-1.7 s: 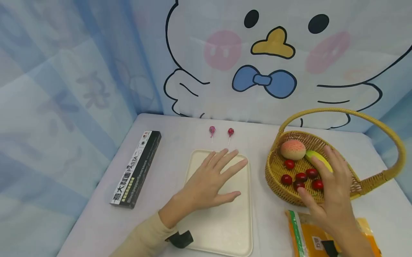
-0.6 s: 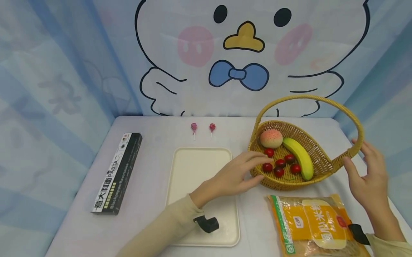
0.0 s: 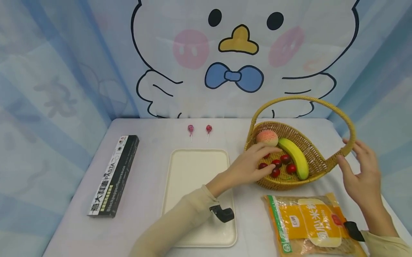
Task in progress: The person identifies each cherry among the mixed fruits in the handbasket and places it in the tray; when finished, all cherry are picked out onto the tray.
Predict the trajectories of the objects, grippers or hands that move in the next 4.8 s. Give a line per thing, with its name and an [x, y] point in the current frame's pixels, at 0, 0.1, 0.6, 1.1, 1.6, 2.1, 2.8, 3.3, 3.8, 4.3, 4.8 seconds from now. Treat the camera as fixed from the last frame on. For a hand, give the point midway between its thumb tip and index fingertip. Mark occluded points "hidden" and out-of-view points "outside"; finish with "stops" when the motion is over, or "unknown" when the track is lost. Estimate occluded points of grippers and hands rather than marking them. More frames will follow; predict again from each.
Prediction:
dark red cherry: [277, 163] [277, 163] hidden hidden hidden hidden hidden hidden [282, 161] [280, 156] [278, 152]
left hand: [278, 158] [279, 156] [288, 154] [290, 154] [292, 156] [291, 163] [288, 167] [286, 168] [288, 165] [288, 159] [285, 154]

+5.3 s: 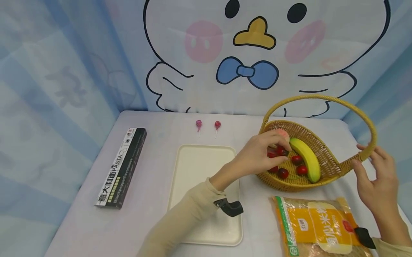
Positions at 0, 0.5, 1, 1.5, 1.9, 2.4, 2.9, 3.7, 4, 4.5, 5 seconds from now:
dark red cherry: [281, 151] [259, 150] [242, 148] [225, 149] [209, 152] [195, 155] [191, 157] [192, 161] stops
left hand: [288, 155] [267, 152] [249, 152] [232, 152] [216, 155] [202, 157] [198, 158] [199, 160] [199, 159] [211, 156] [231, 158]

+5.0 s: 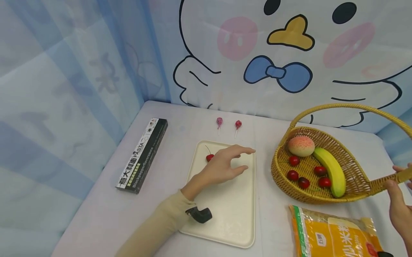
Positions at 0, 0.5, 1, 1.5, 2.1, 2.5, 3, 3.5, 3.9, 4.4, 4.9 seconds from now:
left hand: [251, 160] [270, 163] [283, 164] [299, 167] [313, 174] [318, 179] [321, 184] [321, 188] [320, 188] [313, 188] [312, 188]
right hand: [400, 168] [400, 168] [399, 168] [392, 171] stops

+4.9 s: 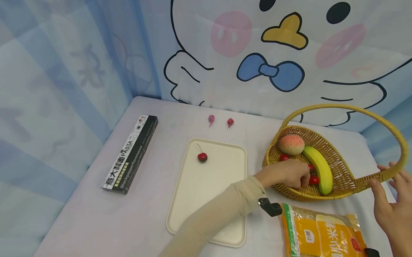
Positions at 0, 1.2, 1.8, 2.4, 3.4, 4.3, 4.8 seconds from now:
dark red cherry: hidden [306, 169] [304, 166] [290, 160] [249, 147] [221, 149] [219, 156]
left hand: [301, 186] [312, 173] [310, 168] [295, 163] [254, 149] [227, 151] [225, 158]

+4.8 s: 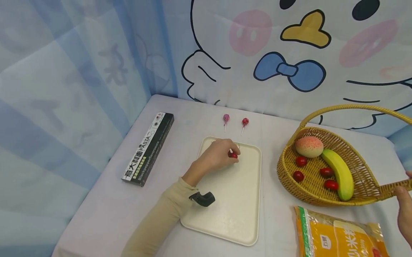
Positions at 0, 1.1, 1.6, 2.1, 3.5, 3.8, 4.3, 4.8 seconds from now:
left hand: [239, 157] [256, 157] [267, 159] [280, 161] [317, 181] [319, 178] [327, 179] [321, 183]

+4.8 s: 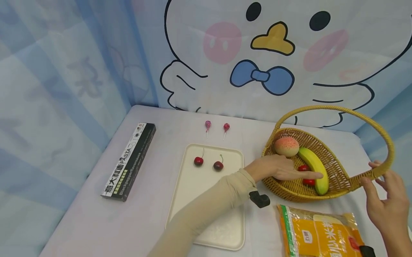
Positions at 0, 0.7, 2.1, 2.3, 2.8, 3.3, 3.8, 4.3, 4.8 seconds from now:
dark red cherry: hidden hidden [279, 170] [278, 170] [266, 168] [251, 164] [240, 164] [236, 164] [235, 166]
left hand: [298, 180] [295, 179] [286, 176] [284, 176] [273, 174] [257, 170] [244, 168] [240, 168] [238, 168]

